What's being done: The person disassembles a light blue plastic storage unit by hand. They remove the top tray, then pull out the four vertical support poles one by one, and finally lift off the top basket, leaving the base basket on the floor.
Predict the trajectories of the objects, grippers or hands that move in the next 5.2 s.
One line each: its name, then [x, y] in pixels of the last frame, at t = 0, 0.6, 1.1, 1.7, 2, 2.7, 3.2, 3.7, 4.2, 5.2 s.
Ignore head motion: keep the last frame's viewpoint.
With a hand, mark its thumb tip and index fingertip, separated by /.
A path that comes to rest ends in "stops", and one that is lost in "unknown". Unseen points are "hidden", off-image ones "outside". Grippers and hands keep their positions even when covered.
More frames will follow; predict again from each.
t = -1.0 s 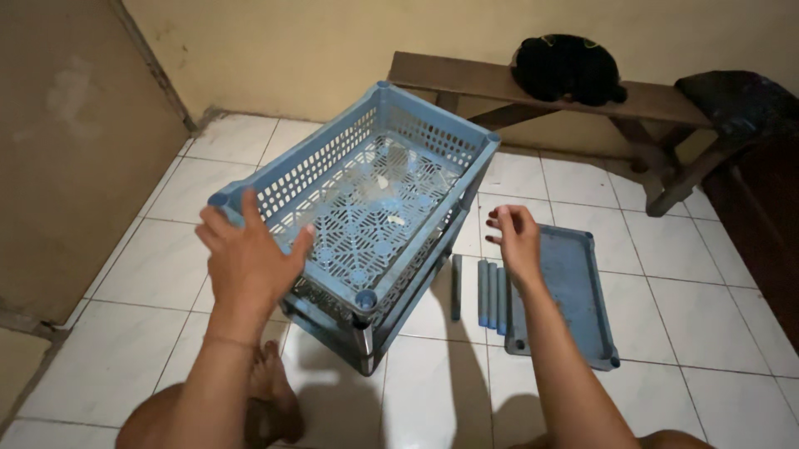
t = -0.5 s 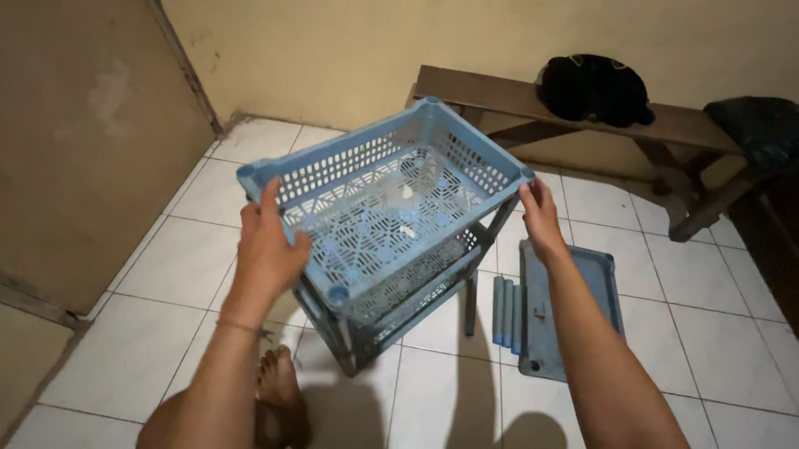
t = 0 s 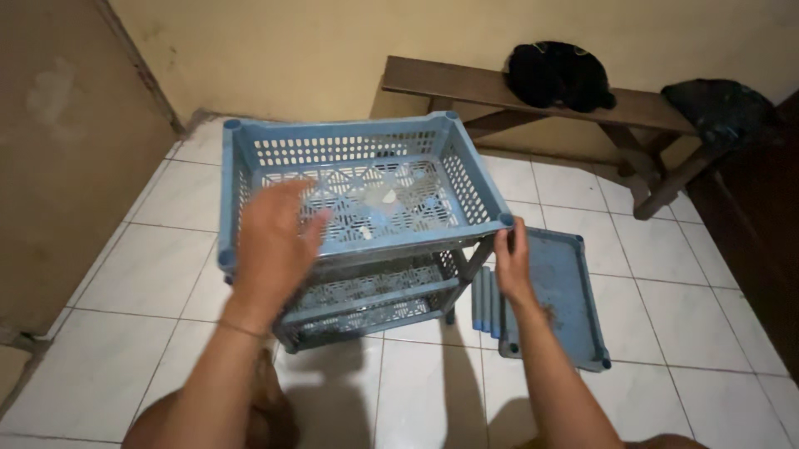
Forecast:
light blue perforated plastic basket: [356, 193] [356, 202] [358, 200] [365, 197] [358, 210] [361, 195] [369, 195] [371, 193] [397, 159] [582, 242]
light blue plastic rack with baskets and poles: [365, 294] [357, 294] [370, 296] [356, 287] [350, 321] [369, 305] [373, 307] [372, 306] [329, 252] [329, 252]
left hand: [326, 217]/[312, 184] [391, 260]/[392, 247] [404, 272]/[375, 225] [352, 245]/[314, 211] [341, 242]/[273, 197] [315, 217]/[295, 190] [313, 237]/[308, 185] [311, 233]/[309, 185] [342, 210]/[330, 156] [546, 293]/[542, 285]
right hand: [500, 229]/[498, 223] [497, 252]/[491, 251] [497, 259]/[491, 269] [462, 287]/[465, 282] [381, 340]/[387, 324] [481, 248]/[480, 235] [491, 240]/[490, 229] [480, 229]/[476, 232] [521, 208]/[517, 208] [670, 307]/[668, 310]

